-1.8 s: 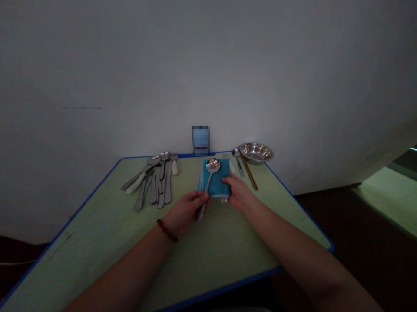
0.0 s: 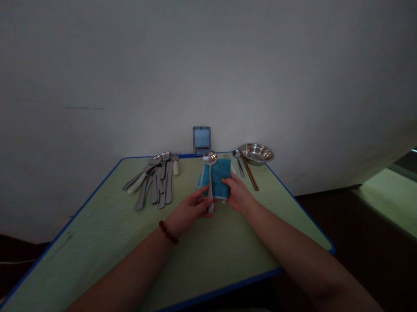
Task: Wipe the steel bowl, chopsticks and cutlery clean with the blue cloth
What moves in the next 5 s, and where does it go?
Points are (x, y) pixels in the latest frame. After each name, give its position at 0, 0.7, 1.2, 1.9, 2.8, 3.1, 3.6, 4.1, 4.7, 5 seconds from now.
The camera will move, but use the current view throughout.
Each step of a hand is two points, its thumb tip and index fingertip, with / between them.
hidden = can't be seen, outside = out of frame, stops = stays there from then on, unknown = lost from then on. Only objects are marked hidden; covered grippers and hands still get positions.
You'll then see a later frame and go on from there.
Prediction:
steel soup ladle: (210, 179) (209, 178) (214, 179) (215, 180) (224, 181) stops
blue cloth: (217, 179) (216, 180) (217, 183) (215, 185) (220, 185) (222, 185) (221, 186) (219, 187) (222, 183) (223, 182)
left hand: (215, 200)/(212, 186) (213, 199)/(211, 183) (216, 203)/(215, 188) (217, 204)/(216, 198) (218, 206)/(215, 207) (218, 208)/(217, 209) (218, 205)/(217, 208) (216, 203)/(215, 205) (216, 204)/(214, 206) (215, 202)/(214, 203)
right hand: (221, 181)/(220, 166) (224, 174)/(218, 171) (224, 171)/(220, 173) (220, 174)/(216, 175) (227, 170)/(225, 173) (230, 168)/(226, 171) (226, 171)/(225, 174) (224, 172)/(222, 174) (230, 168)/(228, 170) (232, 167)/(230, 169)

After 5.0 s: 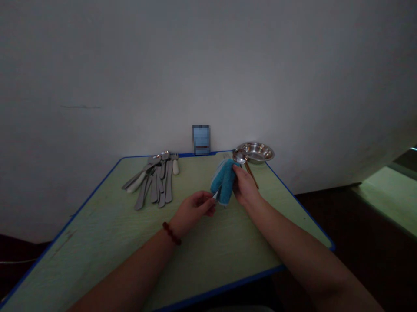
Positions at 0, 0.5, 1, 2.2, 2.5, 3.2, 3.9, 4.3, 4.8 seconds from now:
blue cloth: (223, 181) (223, 181) (221, 183) (220, 185) (220, 185) (218, 186) (218, 186) (218, 187) (217, 190)
right hand: (233, 165)/(231, 168) (232, 165)/(230, 168) (227, 169)/(226, 170) (225, 170)/(224, 172) (225, 171)/(223, 172) (223, 173)/(222, 175) (223, 172)/(223, 174) (222, 173)/(222, 175) (219, 176)/(218, 178)

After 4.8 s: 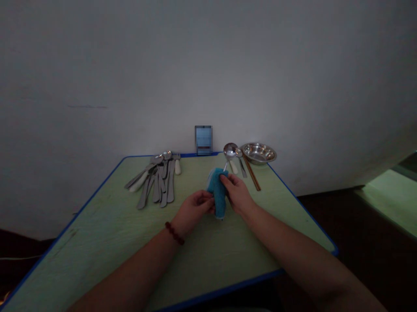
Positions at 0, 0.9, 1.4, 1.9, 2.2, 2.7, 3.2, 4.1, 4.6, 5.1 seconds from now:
steel soup ladle: (222, 177) (222, 175) (213, 181) (204, 188) (203, 190) (203, 192) (203, 193) (199, 192) (196, 190) (200, 192)
blue cloth: (218, 191) (220, 195) (218, 203) (216, 211) (216, 213) stops
left hand: (217, 200)/(214, 199) (211, 194)/(209, 195) (203, 187)/(202, 185) (201, 185)/(201, 181) (202, 185)/(203, 184) (203, 186)/(203, 187) (204, 188)/(203, 189) (198, 185)/(196, 187) (195, 182)/(193, 185) (199, 186)/(197, 188)
right hand: (221, 176)/(220, 178) (220, 178)/(219, 180) (212, 187)/(211, 186) (206, 198)/(204, 198) (205, 201)/(204, 200) (205, 202)/(204, 201) stops

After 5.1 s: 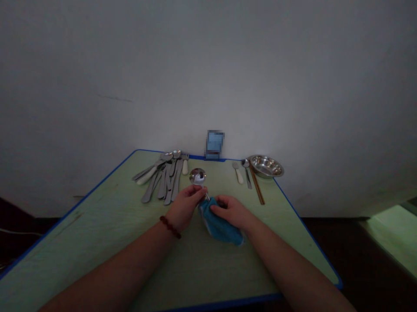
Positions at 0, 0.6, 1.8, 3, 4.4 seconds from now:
steel soup ladle: (207, 196) (204, 193) (200, 190) stops
left hand: (208, 189)/(205, 192) (204, 185)/(200, 188) (200, 182)/(196, 184) (196, 179)/(192, 182) (196, 180)/(193, 182)

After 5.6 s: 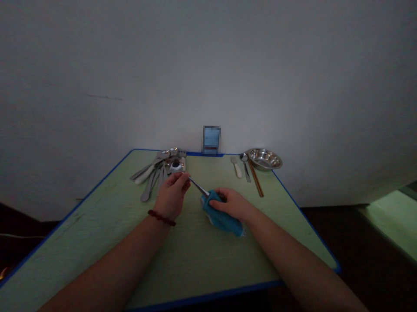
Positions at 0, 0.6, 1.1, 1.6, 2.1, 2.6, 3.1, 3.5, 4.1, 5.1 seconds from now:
steel soup ladle: (193, 181) (193, 180) (193, 176) (193, 176) (183, 171) (196, 177) (211, 185) (215, 186) (218, 189) (221, 191)
blue cloth: (221, 214) (221, 209) (220, 207) (219, 207) (222, 210) (226, 195) (224, 193) (223, 197) (221, 199) (223, 196)
left hand: (190, 174)/(186, 176) (187, 173)/(184, 175) (201, 181)/(199, 181) (203, 183)/(202, 182) (196, 177)/(194, 178) (205, 184)/(204, 183) (216, 194)/(219, 193) (219, 197)/(221, 199) (219, 202)/(223, 202) (222, 202)/(226, 204)
right hand: (209, 204)/(207, 198) (211, 197)/(209, 192) (211, 194)/(210, 189) (211, 195)/(209, 190) (212, 195)/(211, 191) (223, 182)/(223, 177) (223, 181)/(223, 175) (221, 183)/(219, 178) (216, 190)/(216, 181) (222, 182)/(221, 178)

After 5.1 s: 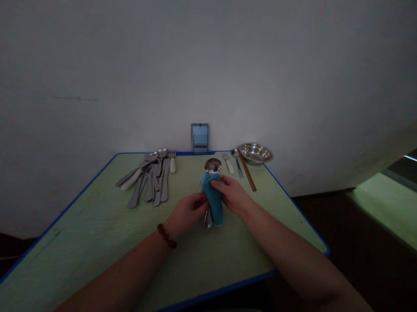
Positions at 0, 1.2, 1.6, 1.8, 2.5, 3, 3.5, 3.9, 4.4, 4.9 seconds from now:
steel soup ladle: (210, 191) (212, 194) (213, 197) (214, 198) (216, 202) (216, 202) (218, 201) (219, 200) (218, 192) (229, 172)
blue cloth: (213, 196) (220, 179) (218, 181) (218, 181) (221, 183) (226, 179) (227, 175) (230, 169) (243, 162) (268, 170)
left hand: (212, 202)/(217, 203) (216, 205)/(215, 207) (217, 209)/(218, 209) (217, 210)/(218, 211) (218, 213)/(219, 215) (219, 212)/(218, 216) (220, 211)/(219, 209) (222, 209)/(221, 207) (222, 201)/(219, 199) (233, 180)/(230, 179)
right hand: (210, 182)/(210, 178) (230, 165)/(228, 165) (225, 168)/(224, 165) (219, 175)/(221, 166) (217, 176)/(220, 170) (220, 173)/(223, 168) (223, 171)/(226, 164) (227, 168)/(229, 157) (243, 156)/(245, 151) (274, 162)/(274, 159)

